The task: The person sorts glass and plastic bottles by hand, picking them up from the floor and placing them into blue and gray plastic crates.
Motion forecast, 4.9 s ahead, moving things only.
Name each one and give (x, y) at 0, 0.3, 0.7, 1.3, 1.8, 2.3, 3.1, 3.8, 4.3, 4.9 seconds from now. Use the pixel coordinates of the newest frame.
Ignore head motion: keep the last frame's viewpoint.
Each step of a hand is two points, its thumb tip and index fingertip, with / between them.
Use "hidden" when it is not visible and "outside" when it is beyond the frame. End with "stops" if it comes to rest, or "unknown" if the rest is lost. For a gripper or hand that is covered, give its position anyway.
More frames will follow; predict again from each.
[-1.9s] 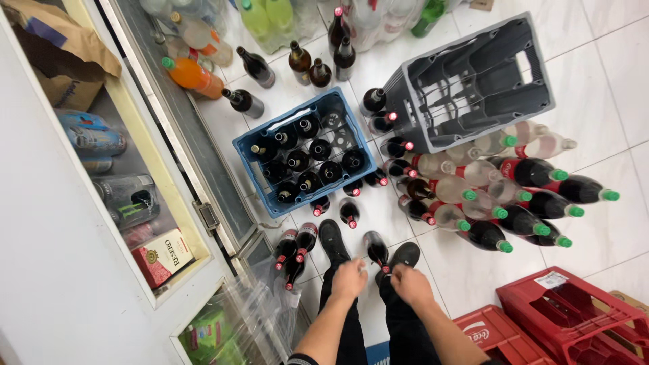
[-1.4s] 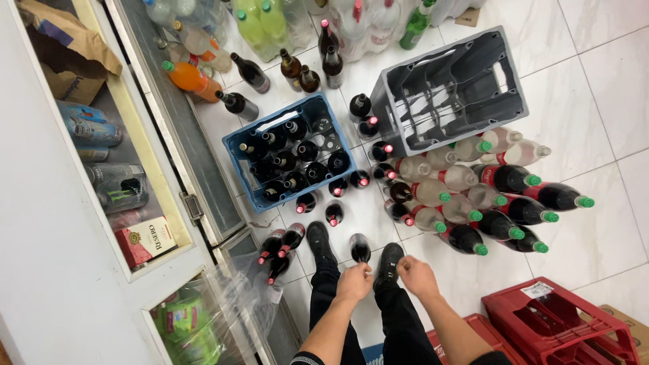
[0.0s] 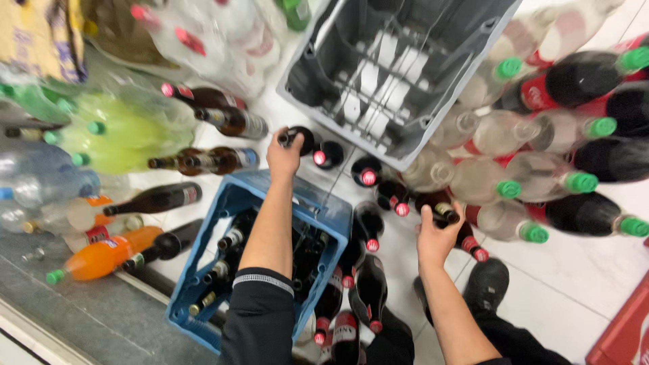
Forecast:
uncapped dark glass bottle: (299, 140) (295, 143) (294, 146) (245, 186) (171, 236) (138, 238) (216, 227) (257, 206) (259, 199) (247, 203)
uncapped brown glass bottle: (436, 206) (434, 207) (436, 210) (440, 262) (269, 262) (215, 246) (265, 235) (290, 220) (290, 222) (281, 222)
left hand: (299, 134)/(284, 127) (299, 140)/(285, 132) (296, 144)/(282, 137) (251, 181)/(231, 166) (183, 236)/(173, 213) (145, 239)/(146, 222) (226, 227)/(218, 215) (269, 206)/(258, 197) (271, 204)/(248, 196) outside
right hand: (426, 207)/(453, 204) (432, 208)/(449, 203) (431, 214)/(452, 207) (423, 266)/(460, 236) (262, 266)/(280, 227) (207, 256)/(231, 218) (261, 245)/(267, 221) (288, 230)/(287, 211) (293, 235)/(296, 204) (405, 344)/(402, 332)

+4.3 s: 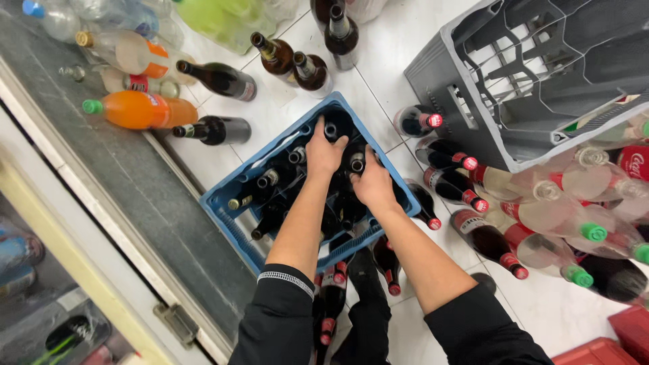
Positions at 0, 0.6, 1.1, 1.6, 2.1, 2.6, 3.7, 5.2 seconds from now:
red-capped dark beer bottle: (386, 262) (386, 262) (386, 262) (386, 262) (386, 262) (386, 258) outside (526, 94)
red-capped dark beer bottle: (425, 291) (425, 291) (425, 291) (425, 291) (425, 291) (426, 290) outside (567, 73)
left hand: (346, 136)/(323, 117) (382, 322)/(377, 306) outside outside (407, 289)/(378, 264) (399, 260)/(396, 267) outside (550, 80)/(550, 92)
right hand: (354, 175)/(368, 148) (441, 311)/(438, 301) outside outside (440, 355)/(446, 301) (422, 310)/(427, 316) outside (569, 66)/(574, 72)

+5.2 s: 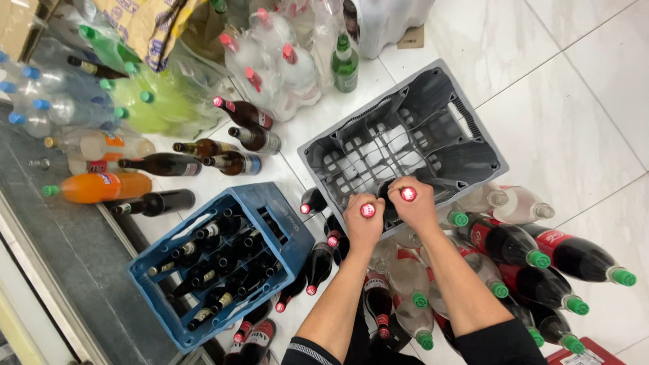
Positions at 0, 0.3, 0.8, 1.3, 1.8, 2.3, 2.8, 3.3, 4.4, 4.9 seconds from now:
red-capped dark beer bottle: (365, 208) (367, 207) (367, 211) (363, 215) (362, 218) (359, 226) stops
red-capped dark beer bottle: (398, 192) (393, 193) (388, 198) (388, 200) (388, 204) (386, 212) stops
red-capped dark beer bottle: (290, 291) (290, 291) (290, 291) (290, 291) (290, 291) (290, 291) (290, 291) (290, 291) (279, 346) outside
red-capped dark beer bottle: (317, 266) (317, 266) (317, 266) (317, 266) (317, 266) (317, 266) (317, 266) (317, 266) (317, 328) outside
left hand: (380, 200)/(378, 209) (381, 199)/(379, 207) (383, 210)/(377, 205) (376, 227)/(376, 218) (372, 231)/(372, 220) (373, 248)/(372, 228) outside (302, 310)/(282, 307) (292, 347)/(277, 331) outside
right hand: (390, 191)/(391, 196) (388, 197)/(386, 199) (388, 208)/(384, 200) (393, 211)/(388, 203) (394, 215)/(389, 207) (404, 242)/(409, 223) outside (317, 306)/(322, 277) (306, 343)/(306, 337) outside

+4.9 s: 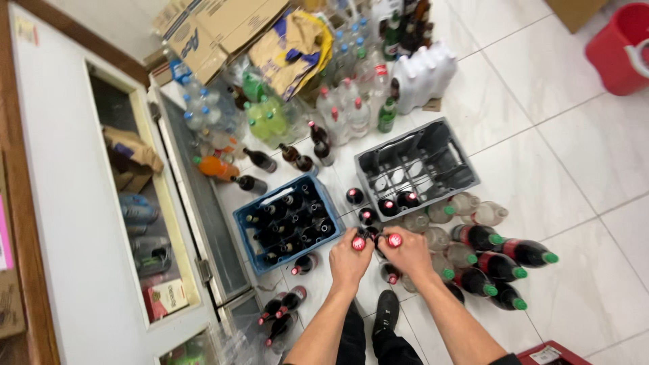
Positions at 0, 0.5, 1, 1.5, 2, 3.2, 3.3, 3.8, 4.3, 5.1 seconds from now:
red-capped dark beer bottle: (359, 238) (386, 167) (385, 171) (380, 182) (378, 190) stops
red-capped dark beer bottle: (387, 239) (416, 173) (408, 171) (402, 176) (398, 180) stops
left hand: (370, 240)/(359, 230) (396, 166)/(386, 159) (393, 171)/(384, 167) (391, 181)/(381, 177) (392, 191)/(382, 186) (397, 219)/(383, 208) (398, 239)/(388, 231) (384, 306)/(381, 305) (370, 284)/(364, 273) (375, 237)/(371, 231)
right hand: (381, 239)/(385, 237) (410, 170)/(413, 166) (405, 169)/(405, 165) (398, 177)/(399, 173) (396, 184)/(396, 179) (415, 223)/(415, 210) (412, 239)/(412, 229) (380, 299)/(377, 295) (384, 298)/(388, 294) (383, 273)/(389, 267)

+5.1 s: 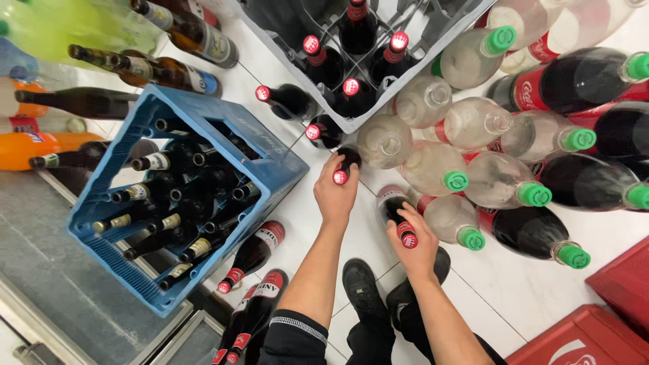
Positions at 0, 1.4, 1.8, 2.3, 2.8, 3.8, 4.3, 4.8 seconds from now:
red-capped dark beer bottle: (346, 165) hidden outside outside (277, 9) (303, 54) (294, 32) (283, 17)
red-capped dark beer bottle: (398, 213) outside outside outside outside (326, 2) outside outside
right hand: (390, 221)/(398, 209) outside outside outside outside (312, 14)/outside (333, 9)/outside (352, 137)/(351, 117)

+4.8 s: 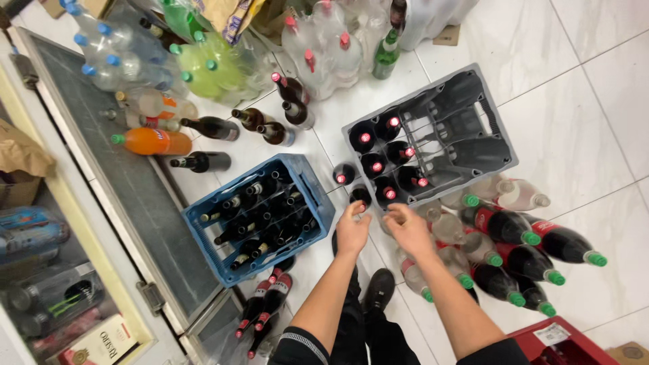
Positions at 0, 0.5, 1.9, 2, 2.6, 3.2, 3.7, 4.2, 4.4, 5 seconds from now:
red-capped dark beer bottle: (344, 174) (344, 174) (364, 223) (380, 217) (467, 99) (443, 92) (432, 98) (422, 107) (421, 107) (432, 95)
red-capped dark beer bottle: (360, 196) (360, 196) (399, 244) (419, 242) (504, 133) (466, 113) (445, 123) (436, 129) (434, 130) (443, 125)
left hand: (369, 213)/(362, 201) (345, 184)/(328, 166) (373, 222)/(361, 207) (391, 220)/(378, 205) (479, 107)/(468, 97) (448, 102)/(441, 94) (437, 108)/(433, 99) (426, 118)/(422, 106) (424, 119)/(421, 107) (429, 151)/(420, 132)
right hand: (386, 219)/(388, 207) (345, 209)/(367, 189) (389, 235)/(397, 229) (406, 232)/(416, 226) (482, 130)/(494, 129) (454, 116)/(460, 113) (433, 126)/(439, 121) (423, 131)/(429, 124) (420, 133)/(426, 127) (440, 159)/(458, 140)

